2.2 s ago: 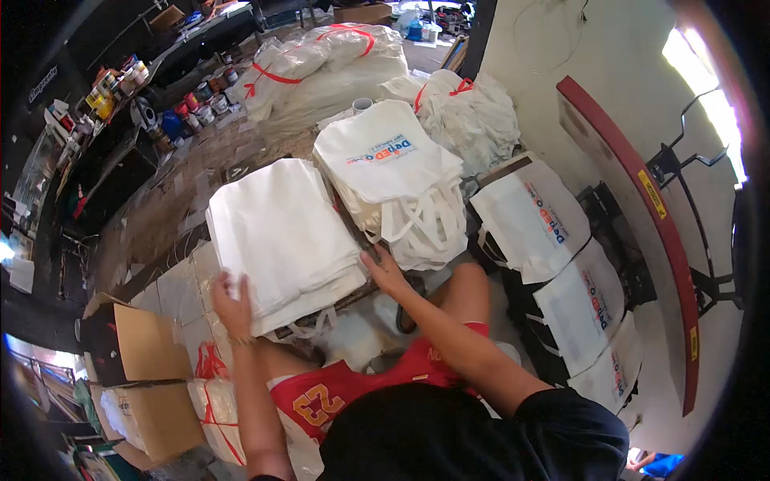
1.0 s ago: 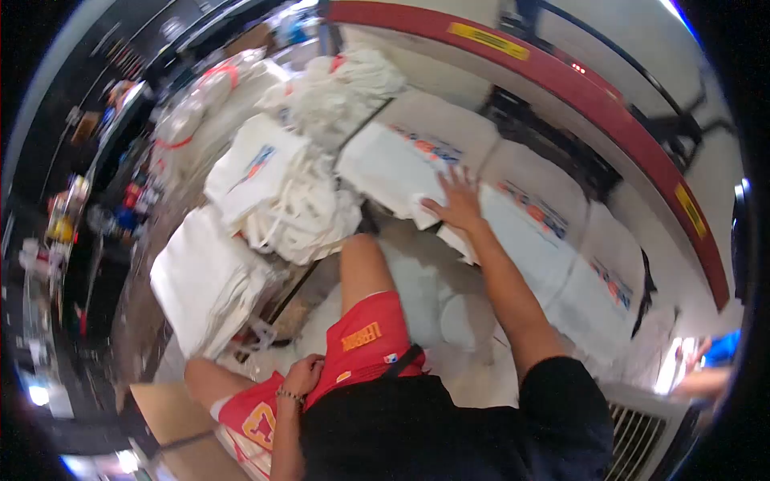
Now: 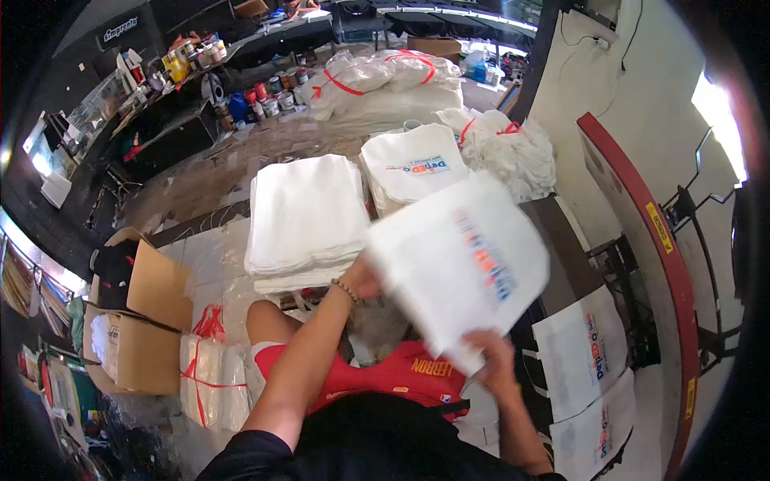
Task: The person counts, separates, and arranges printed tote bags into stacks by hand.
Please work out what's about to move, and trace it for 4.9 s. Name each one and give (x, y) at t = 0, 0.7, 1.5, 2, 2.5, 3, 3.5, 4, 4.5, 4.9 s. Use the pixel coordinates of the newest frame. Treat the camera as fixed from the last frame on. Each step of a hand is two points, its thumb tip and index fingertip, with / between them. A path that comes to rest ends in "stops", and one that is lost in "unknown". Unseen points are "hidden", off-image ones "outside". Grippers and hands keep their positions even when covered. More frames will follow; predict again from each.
white tote bag with printed logo: (460, 267) (443, 166) (423, 165) (423, 165) (423, 165) hidden hidden hidden hidden hidden
white tote bag with printed logo: (584, 351) (584, 351) (588, 348) (572, 346) (513, 225) (420, 161) (406, 148) hidden hidden hidden
white tote bag with printed logo: (596, 430) (596, 430) (596, 430) (596, 430) (606, 425) (594, 310) (491, 124) (400, 167) (409, 174) (427, 156)
left hand: (373, 227)/(411, 243) (405, 129)/(402, 121) (458, 198)/(455, 191) (548, 311)/(541, 287) (511, 171)/(507, 172) (363, 169)/(360, 172) (412, 163)/(393, 146) (363, 151)/(361, 150) (368, 174)/(359, 171) (398, 167)/(373, 142)
right hand: (460, 356)/(469, 345) (503, 267)/(508, 256) (547, 329)/(564, 306) (596, 377)/(607, 381) (584, 417)/(597, 415) (595, 310)/(603, 308) (508, 129)/(511, 120) (449, 162)/(467, 164) (442, 162)/(453, 159) (467, 154)/(471, 134)

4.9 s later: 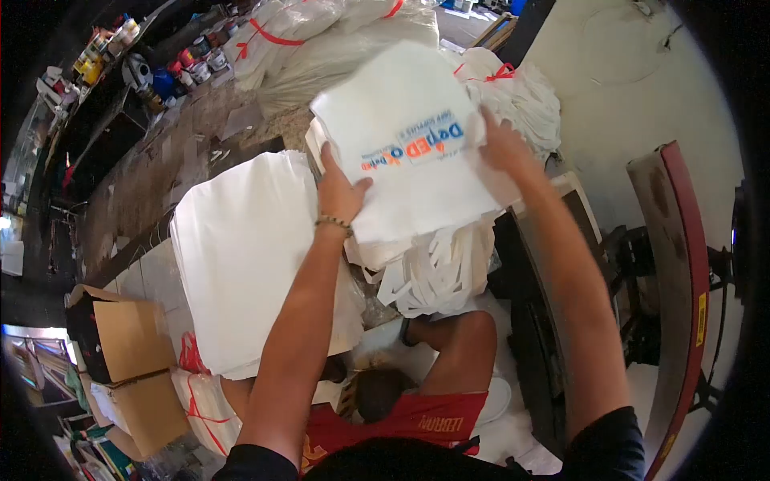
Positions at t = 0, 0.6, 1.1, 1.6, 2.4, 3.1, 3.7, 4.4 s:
white tote bag with printed logo: (411, 147) (397, 170) (414, 170) stops
stack of plain white tote bags: (250, 259) (250, 259) (260, 264) (262, 265) (248, 272) (234, 273) (208, 277) (270, 296)
left hand: (370, 180)/(323, 144) (383, 207)/(361, 182) (294, 263)/(269, 249) (239, 281)/(224, 265) (309, 287)/(282, 263) (262, 314)/(246, 283) (227, 339)/(203, 304) (223, 314)/(182, 315)
right hand: (476, 147)/(482, 113) (427, 207)/(440, 175) (361, 297)/(359, 278) (314, 307)/(322, 283) (318, 339)/(324, 310) (293, 293)/(310, 276) (249, 329)/(248, 294) (332, 328)/(323, 313)

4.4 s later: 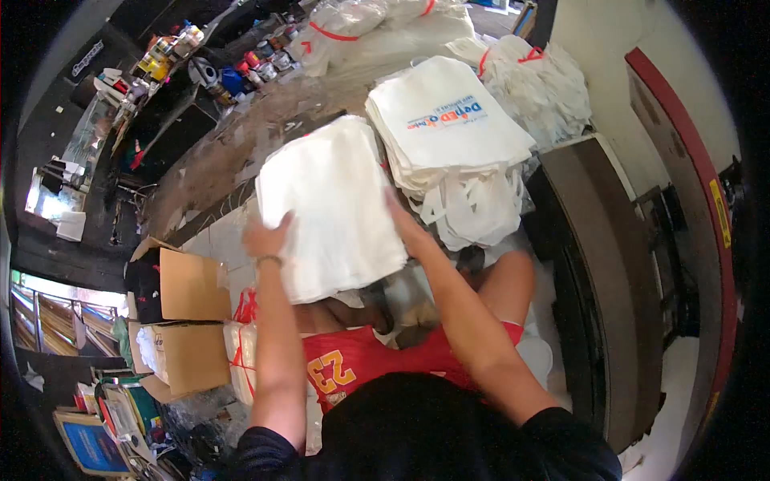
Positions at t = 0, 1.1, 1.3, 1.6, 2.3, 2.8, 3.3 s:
stack of plain white tote bags: (330, 210) (191, 307) (169, 310) (220, 260) (205, 338) (211, 331) (168, 313)
stack of plain white tote bags: (345, 200) (345, 200) (345, 200) (345, 200) (332, 203) (315, 197) (298, 183)
left hand: (288, 216)/(253, 218) (219, 312)/(212, 298) (224, 306)/(217, 293) (207, 319)/(210, 305) (202, 382)/(183, 370) (208, 366)/(190, 354) (166, 369)/(147, 352)
right hand: (375, 206)/(370, 208) (259, 390)/(210, 385) (259, 378)/(201, 361) (291, 321)/(258, 253) (368, 237)/(389, 218) (353, 193)/(361, 169) (310, 134)/(298, 119)

